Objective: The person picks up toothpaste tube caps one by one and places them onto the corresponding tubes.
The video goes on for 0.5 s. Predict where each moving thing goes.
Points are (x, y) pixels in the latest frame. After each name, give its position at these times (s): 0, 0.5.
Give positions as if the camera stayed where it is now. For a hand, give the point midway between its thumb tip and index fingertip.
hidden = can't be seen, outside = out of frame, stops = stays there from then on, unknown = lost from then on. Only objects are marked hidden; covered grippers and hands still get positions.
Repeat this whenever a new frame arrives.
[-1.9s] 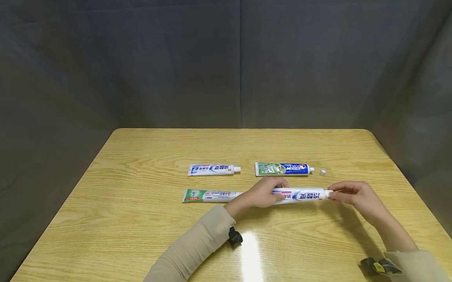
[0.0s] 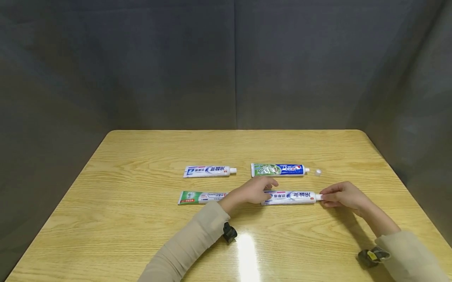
right hand: (317, 194) (318, 179)

